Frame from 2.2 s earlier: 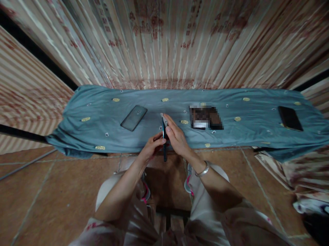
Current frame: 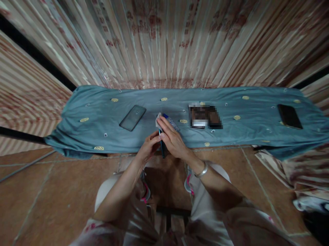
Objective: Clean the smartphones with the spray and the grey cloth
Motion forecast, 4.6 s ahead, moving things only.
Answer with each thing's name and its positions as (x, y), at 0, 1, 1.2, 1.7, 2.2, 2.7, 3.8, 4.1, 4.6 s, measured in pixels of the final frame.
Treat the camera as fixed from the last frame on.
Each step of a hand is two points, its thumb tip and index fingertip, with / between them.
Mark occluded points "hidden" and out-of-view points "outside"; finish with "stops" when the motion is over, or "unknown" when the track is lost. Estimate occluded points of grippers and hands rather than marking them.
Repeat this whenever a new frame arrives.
dark teal smartphone: (162, 139) (159, 135) (156, 134) (155, 133) (149, 130) (144, 126) (148, 124) (144, 124) (147, 126)
grey cloth: (159, 120) (159, 122) (157, 123) (157, 126) (157, 131) (160, 135) (157, 137) (156, 137) (159, 135)
left hand: (163, 136)/(165, 133) (159, 134)/(163, 135) (154, 132)/(160, 133) (152, 131)/(155, 132) (147, 128)/(151, 126) (143, 125)/(145, 124) (154, 130)/(146, 122) (148, 126)/(146, 123) (148, 127)/(148, 124)
right hand: (161, 134)/(155, 119) (163, 126)/(155, 118) (161, 128)/(154, 120) (162, 129)/(153, 124) (161, 134)/(152, 128) (163, 138)/(155, 135) (162, 141)/(152, 136) (162, 142)/(151, 137) (165, 141)/(153, 134)

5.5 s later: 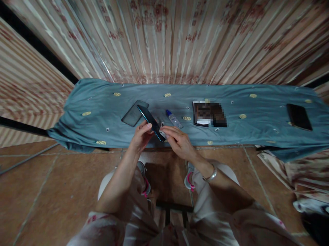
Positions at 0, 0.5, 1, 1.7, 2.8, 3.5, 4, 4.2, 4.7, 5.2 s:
grey cloth: (163, 133) (164, 132) (162, 135) (163, 135) (162, 133) (163, 135) (162, 135) (163, 133) (168, 126) (168, 126)
left hand: (153, 125)/(154, 122) (150, 124)/(153, 122) (147, 122)/(150, 119) (148, 123)/(151, 120) (153, 126)/(154, 121) (147, 123)/(149, 119) (149, 122)/(148, 118) (149, 123)/(148, 119) (154, 129)/(145, 116) (157, 134)/(144, 112)
right hand: (167, 135)/(158, 131) (168, 133)/(160, 131) (168, 137)/(157, 132) (168, 136)/(158, 131) (167, 136)/(157, 131) (167, 136)/(157, 131) (167, 137)/(156, 132) (168, 134)/(158, 130) (170, 128)/(163, 125) (170, 129)/(163, 124)

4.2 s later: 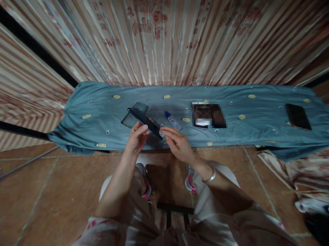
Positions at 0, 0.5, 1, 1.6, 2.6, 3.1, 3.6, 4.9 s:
dark teal smartphone: (145, 123) (147, 124) (147, 126) (150, 126) (154, 129) (149, 126) (151, 127) (153, 125)
grey cloth: (162, 135) (167, 128) (167, 128) (168, 125) (167, 128) (165, 131) (166, 129) (159, 126)
left hand: (149, 126)/(147, 121) (154, 131)/(144, 119) (157, 136)/(143, 115) (161, 137)/(147, 114) (167, 140)/(153, 119) (159, 137)/(147, 118) (160, 137)/(148, 119) (164, 136)/(155, 124)
right hand: (167, 136)/(158, 132) (169, 130)/(163, 127) (170, 131)/(163, 126) (172, 129)/(165, 124) (170, 127)/(163, 127) (168, 132)/(161, 131) (169, 130)/(162, 129) (166, 136)/(155, 126)

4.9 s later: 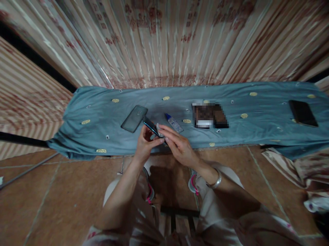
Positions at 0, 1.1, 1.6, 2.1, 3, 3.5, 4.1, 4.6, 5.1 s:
dark teal smartphone: (153, 128) (175, 142) (173, 145) (165, 140) (154, 134) (150, 133) (149, 130) (152, 127) (152, 126)
grey cloth: (159, 130) (169, 121) (166, 124) (167, 129) (163, 138) (164, 143) (165, 143) (170, 139) (170, 143)
left hand: (165, 140)/(155, 127) (180, 155)/(176, 132) (177, 152)/(173, 135) (168, 144)/(159, 122) (155, 136)/(151, 122) (150, 132)/(142, 124) (152, 130)/(141, 124) (147, 126)/(143, 121) (141, 123)/(139, 114)
right hand: (167, 140)/(155, 130) (176, 129)/(166, 119) (170, 128)/(165, 119) (166, 133)/(161, 125) (164, 138)/(158, 134) (165, 140)/(158, 139) (167, 142)/(160, 137) (169, 137)/(164, 134) (167, 137)/(164, 135)

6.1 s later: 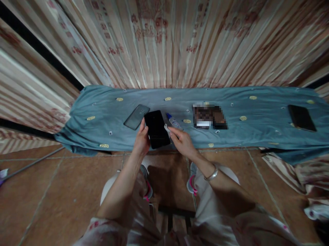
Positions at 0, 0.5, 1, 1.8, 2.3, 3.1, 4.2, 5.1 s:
dark teal smartphone: (157, 129) (148, 127) (146, 129) (144, 129) (144, 128) (149, 127) (153, 123) (148, 124)
grey cloth: (168, 129) (170, 134) (162, 125) stops
translucent phone case: (136, 117) (136, 117) (136, 117) (136, 117) (136, 117) (136, 118) (142, 123) (143, 124)
left hand: (151, 125)/(146, 116) (142, 124)/(137, 116) (137, 125)/(135, 118) (134, 125)/(132, 119) (135, 124)/(132, 119) (131, 123)/(125, 115) (146, 135)/(143, 126) (145, 126)/(144, 121)
right hand: (169, 133)/(163, 127) (171, 130)/(167, 130) (165, 126)/(160, 120) (144, 137)/(151, 121) (143, 141)/(152, 121) (147, 136)/(154, 123) (150, 134)/(160, 118) (148, 135)/(156, 119)

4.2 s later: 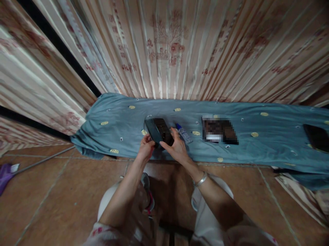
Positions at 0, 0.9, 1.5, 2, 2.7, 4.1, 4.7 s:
dark teal smartphone: (163, 132) (159, 133) stops
left hand: (156, 143)/(153, 134) (156, 134)/(155, 130) (158, 136)/(157, 131) (149, 132)/(150, 129) (147, 131)/(154, 128) (156, 144)/(154, 130) (157, 146)/(154, 128)
right hand: (161, 143)/(170, 128) (159, 143)/(167, 128) (157, 144)/(166, 129) (167, 137)/(165, 137) (164, 140)/(166, 143) (167, 140)/(167, 141) (164, 146)/(165, 140)

